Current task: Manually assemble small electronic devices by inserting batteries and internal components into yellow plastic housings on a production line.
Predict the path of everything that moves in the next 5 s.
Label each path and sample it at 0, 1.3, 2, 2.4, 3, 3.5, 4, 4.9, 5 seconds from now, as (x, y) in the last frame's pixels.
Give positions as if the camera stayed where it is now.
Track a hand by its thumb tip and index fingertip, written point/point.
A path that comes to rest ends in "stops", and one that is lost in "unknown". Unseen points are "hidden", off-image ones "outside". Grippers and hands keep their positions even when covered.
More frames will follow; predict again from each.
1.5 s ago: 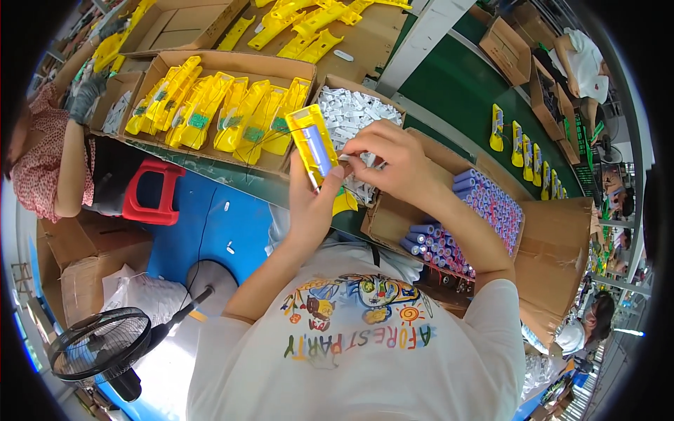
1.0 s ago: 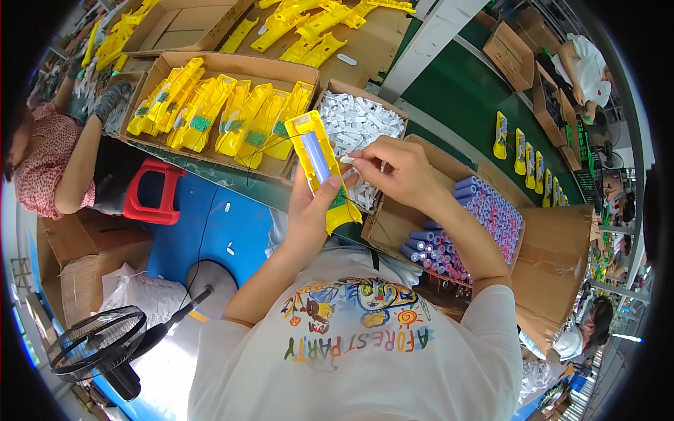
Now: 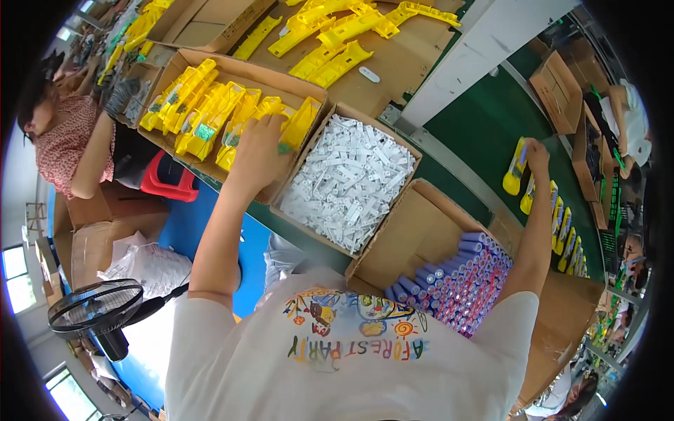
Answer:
yellow plastic housing: (515, 166) (524, 195) stops
yellow plastic housing: (296, 126) (363, 207) (371, 225) (374, 230) (299, 213) (343, 224) (367, 223) (516, 183) (516, 183)
yellow plastic housing: (268, 111) (342, 152) (348, 149) (331, 147) (317, 139) (322, 142) (331, 139) (366, 183) (362, 187)
purple cylindrical battery: (520, 159) (528, 189) stops
purple cylindrical battery: hidden hidden (472, 219) (392, 212) (306, 185) (359, 200) (376, 204) (520, 172) (520, 172)
small white plastic piece: hidden hidden hidden hidden (341, 171) (343, 176) (377, 181) hidden hidden
left hand: (282, 148)/(282, 122) (356, 217)/(371, 193) (370, 241)/(381, 221) (376, 252)/(383, 221) (301, 229)/(304, 196) (345, 232)/(349, 219) (368, 236)/(374, 216) (371, 187)/(379, 164) (379, 196)/(384, 165)
right hand: (533, 135)/(532, 130) (367, 222)/(373, 215) (470, 242)/(475, 237) (388, 240)/(391, 238) (344, 182)/(338, 168) (347, 183)/(367, 193) (389, 177)/(405, 178) (400, 213)/(387, 201) (400, 231)/(387, 226)

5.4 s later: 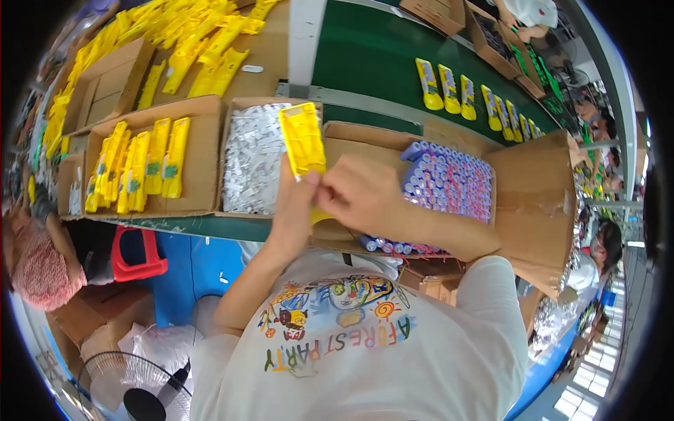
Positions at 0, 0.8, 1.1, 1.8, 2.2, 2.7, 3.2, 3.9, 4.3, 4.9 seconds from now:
yellow plastic housing: (306, 160) (329, 187) (325, 184) (244, 194) (242, 208) (261, 198) (418, 74) (416, 83) stops
yellow plastic housing: (175, 158) (175, 158) (175, 158) (175, 158) (175, 158) (175, 158) (173, 146) (279, 177) (291, 179) (307, 180)
purple cylindrical battery: hidden (384, 113) (326, 178) (234, 182) (232, 194) (259, 188) (420, 65) (416, 76) stops
left hand: (311, 172)/(306, 147) (342, 198)/(334, 164) (340, 195)/(325, 161) (270, 206)/(251, 173) (259, 213)/(250, 185) (278, 199)/(273, 178) (169, 167)/(160, 154) (296, 202)/(282, 160) (296, 186)/(290, 162) (304, 202)/(298, 160)
right hand: (321, 187)/(325, 179) (401, 121)/(403, 136) (347, 171)/(353, 199) (271, 182)/(282, 179) (273, 148)/(270, 143) (275, 144)/(272, 127) (422, 44)/(419, 41) (291, 187)/(292, 188) (338, 164)/(340, 161) (324, 193)/(327, 177)

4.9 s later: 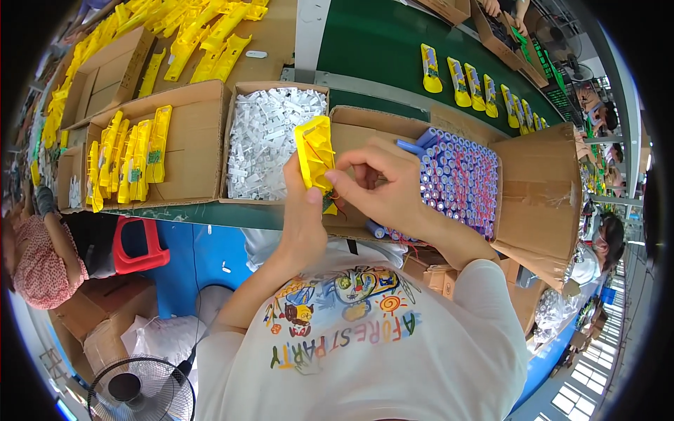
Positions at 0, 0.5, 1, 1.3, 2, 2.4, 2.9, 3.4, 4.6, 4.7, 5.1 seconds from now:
yellow plastic housing: (317, 165) (317, 169) (331, 176) (317, 181) (246, 194) (273, 196) (326, 167) (421, 71) stops
yellow plastic housing: (158, 144) (158, 144) (158, 144) (158, 144) (158, 144) (158, 144) (158, 144) (157, 139) (301, 174) (306, 173) (302, 177)
purple cylindrical battery: (410, 147) (410, 147) (345, 128) (316, 170) (232, 176) (265, 180) (330, 146) (421, 64) stops
left hand: (315, 187)/(309, 145) (326, 182)/(321, 154) (346, 192)/(332, 150) (329, 194)/(306, 148) (262, 193)/(247, 164) (278, 182)/(281, 166) (300, 181)/(305, 153) (151, 161)/(143, 137) (306, 184)/(300, 147) (308, 180)/(305, 149) (306, 190)/(305, 160)
right hand: (335, 178)/(339, 162) (340, 200)/(348, 197) (392, 119)/(388, 125) (320, 188)/(341, 197) (296, 137)/(288, 135) (287, 144)/(280, 134) (328, 102)/(315, 101) (409, 23)/(405, 17) (315, 183)/(324, 182) (323, 188)/(335, 185) (390, 221)/(387, 204)

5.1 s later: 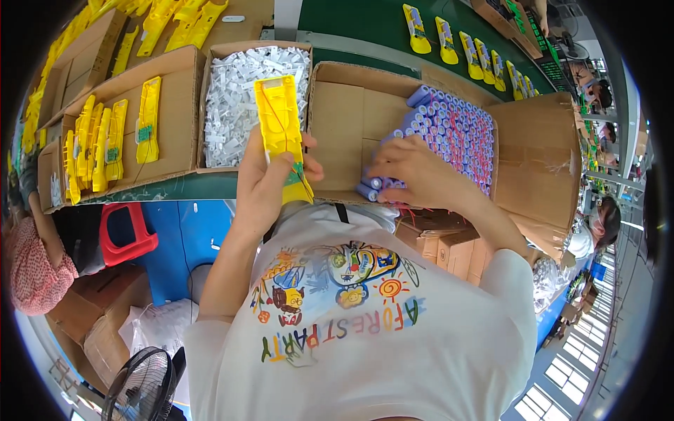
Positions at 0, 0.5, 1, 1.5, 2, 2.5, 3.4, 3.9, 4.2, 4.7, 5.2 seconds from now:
yellow plastic housing: (283, 139) (327, 159) (230, 155) (237, 169) (261, 164) (264, 160) (357, 68) (412, 28) stops
yellow plastic housing: (147, 120) (147, 120) (147, 120) (147, 120) (147, 120) (147, 120) (214, 116) (282, 138) (273, 141) (306, 152) (289, 154)
purple cylindrical battery: (374, 175) (339, 128) (219, 138) (228, 148) (258, 144) (263, 142) (354, 58) (413, 20) stops
purple cylindrical battery: hidden hidden hidden hidden hidden hidden hidden hidden hidden (350, 133) (345, 153)
small white plastic piece: hidden hidden hidden (264, 131) (246, 101) (245, 113) hidden hidden hidden hidden hidden
left hand: (289, 153)/(287, 121) (334, 177)/(330, 139) (250, 167)/(240, 134) (234, 174)/(234, 145) (264, 159)/(259, 147) (266, 159)/(261, 144) (219, 107)/(222, 98) (296, 159)/(292, 117) (293, 156)/(279, 120) (327, 181)/(309, 129) (302, 166)/(292, 138)
right hand: (382, 184)/(378, 167) (356, 141)/(365, 146) (269, 134)/(277, 124) (273, 130)/(269, 125) (244, 100)/(233, 93) (253, 120)/(279, 120) (348, 10)/outside (291, 146)/(291, 150) (353, 136)/(360, 121) (341, 135)/(331, 122) (339, 156)/(335, 145)

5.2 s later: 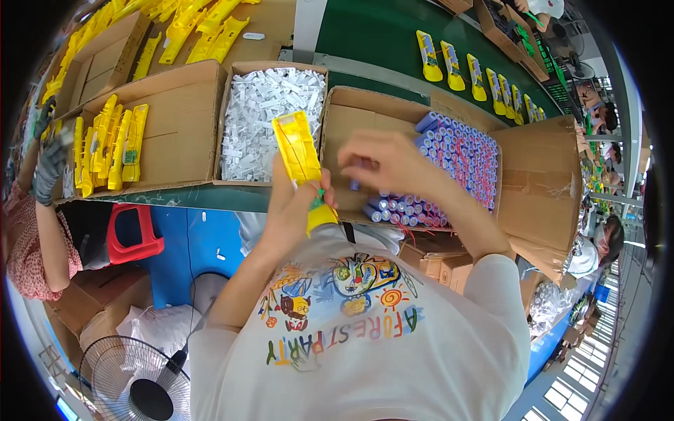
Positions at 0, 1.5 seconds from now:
yellow plastic housing: (305, 171) (262, 185)
purple cylindrical battery: (358, 174) (262, 165)
left hand: (317, 183)/(309, 156) (268, 186)/(268, 160)
right hand: (352, 176)/(349, 165) (289, 119)/(277, 119)

